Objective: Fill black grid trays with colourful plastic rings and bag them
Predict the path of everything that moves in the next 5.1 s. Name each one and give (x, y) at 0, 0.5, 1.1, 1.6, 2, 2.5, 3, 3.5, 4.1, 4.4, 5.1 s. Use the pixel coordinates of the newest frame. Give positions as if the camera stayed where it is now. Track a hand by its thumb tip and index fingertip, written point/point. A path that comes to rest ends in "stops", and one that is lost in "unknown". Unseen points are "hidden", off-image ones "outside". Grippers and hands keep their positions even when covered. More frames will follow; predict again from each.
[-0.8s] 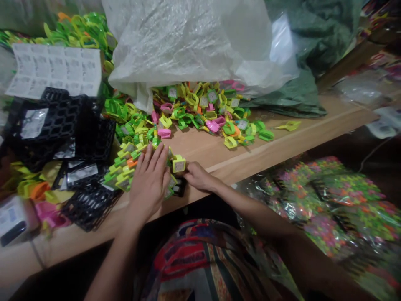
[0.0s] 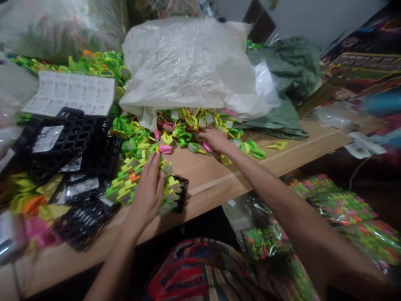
pink plastic ring: (207, 146) (180, 162) (180, 173) (178, 180) (177, 180) (177, 181) (177, 181) (177, 181) hidden hidden hidden
green plastic ring: hidden (174, 155) (174, 155) (174, 155) (178, 153) (182, 164) (184, 168) (184, 170) (180, 176) hidden hidden
yellow plastic ring: (227, 160) (227, 160) (227, 160) (227, 160) (227, 160) (227, 160) (227, 160) (227, 160) (227, 160) (223, 158) (212, 154)
left hand: (165, 174)/(162, 153) (172, 175)/(170, 160) (171, 174)/(171, 164) (180, 176)/(178, 168) (176, 177)/(178, 170) (176, 175)/(177, 165) (172, 176)/(174, 161) (172, 177)/(174, 161) (181, 180)/(183, 163) (182, 178)/(184, 165) (179, 186)/(175, 165)
right hand: (203, 140)/(199, 140) (186, 171)/(181, 170) (184, 184)/(177, 182) (182, 184)/(176, 187) (174, 168)/(172, 166) (180, 172)/(176, 169) (180, 176)/(176, 173) (183, 179)/(176, 176) (179, 183)/(175, 183) (222, 157)/(216, 153) (221, 159)/(218, 154)

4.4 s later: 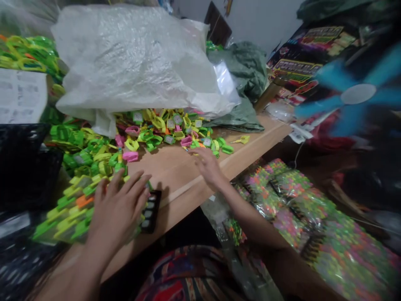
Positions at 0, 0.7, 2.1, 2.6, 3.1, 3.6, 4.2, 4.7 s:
black grid tray filled with colourful rings: (94, 207) (95, 207) (99, 204) (100, 208) (104, 209) stops
yellow plastic ring: (194, 159) (183, 157) hidden hidden hidden hidden hidden hidden
orange plastic ring: (202, 151) (202, 151) (202, 151) (148, 153) (161, 195) (154, 212) (153, 222) (153, 222)
yellow plastic ring: hidden (169, 181) (169, 181) (169, 181) (169, 181) (169, 181) (182, 167) (158, 195)
left hand: (148, 192)/(152, 175) (144, 203)/(139, 178) (147, 204)/(145, 182) (146, 207)/(143, 182) (142, 207)/(143, 181) (152, 199)/(150, 179) (149, 205)/(147, 182) (150, 205)/(147, 182)
right hand: (193, 159)/(187, 156) (192, 161)/(188, 157) (161, 170)/(158, 172) (161, 157)/(160, 155) (158, 209)/(155, 207) (163, 199)/(152, 194) (189, 174)/(191, 167) (164, 205)/(155, 204)

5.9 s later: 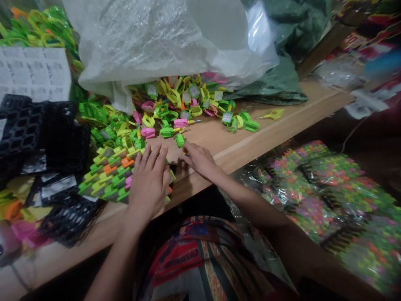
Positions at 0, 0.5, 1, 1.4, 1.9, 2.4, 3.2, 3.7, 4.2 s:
black grid tray filled with colourful rings: (125, 176) (124, 175) (126, 179) (127, 179) (124, 178) (126, 179) (177, 177) stops
pink plastic ring: (129, 181) (129, 181) (129, 181) (129, 181) (129, 181) (129, 181) (188, 176) (196, 171) (196, 171)
orange plastic ring: (169, 190) (169, 190) (169, 190) (169, 190) (169, 190) (169, 190) (187, 201) (195, 195) (195, 195)
green plastic ring: (180, 140) (180, 157) hidden hidden hidden hidden hidden hidden hidden
green plastic ring: (167, 132) (167, 132) (167, 132) (167, 132) (177, 145) hidden hidden hidden hidden
left hand: (168, 167)/(167, 148) (169, 166)/(167, 146) (176, 161)/(175, 152) (169, 161)/(173, 148) (171, 160)/(171, 138) (178, 161)/(175, 142) (170, 176)/(178, 159) (120, 149)/(125, 146) (133, 144)/(129, 145)
right hand: (183, 157)/(183, 151) (180, 170)/(177, 170) (180, 178)/(171, 179) (179, 130)/(174, 129) (179, 155)/(177, 155) (178, 171)/(174, 174) (183, 139)/(184, 140) (187, 147)/(187, 144) (187, 148)/(187, 146)

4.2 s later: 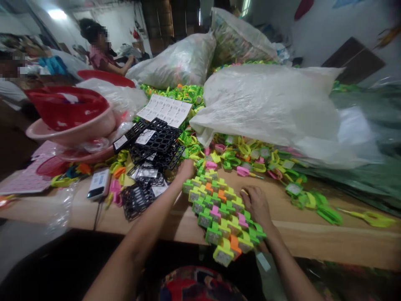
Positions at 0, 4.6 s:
left hand: (199, 166)/(195, 166) (291, 172)/(273, 164)
right hand: (242, 193)/(241, 191) (350, 169)/(355, 175)

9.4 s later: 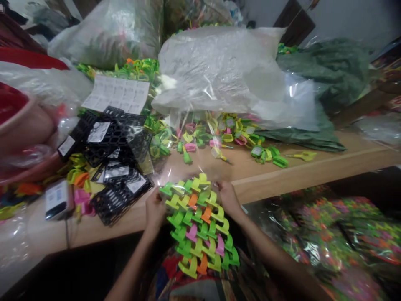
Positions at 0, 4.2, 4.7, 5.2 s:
empty black grid tray with label: hidden (151, 133) (113, 133) (42, 102)
left hand: (171, 196)/(171, 193) (236, 201)/(236, 202) (127, 152)/(116, 135) (22, 116)/(31, 107)

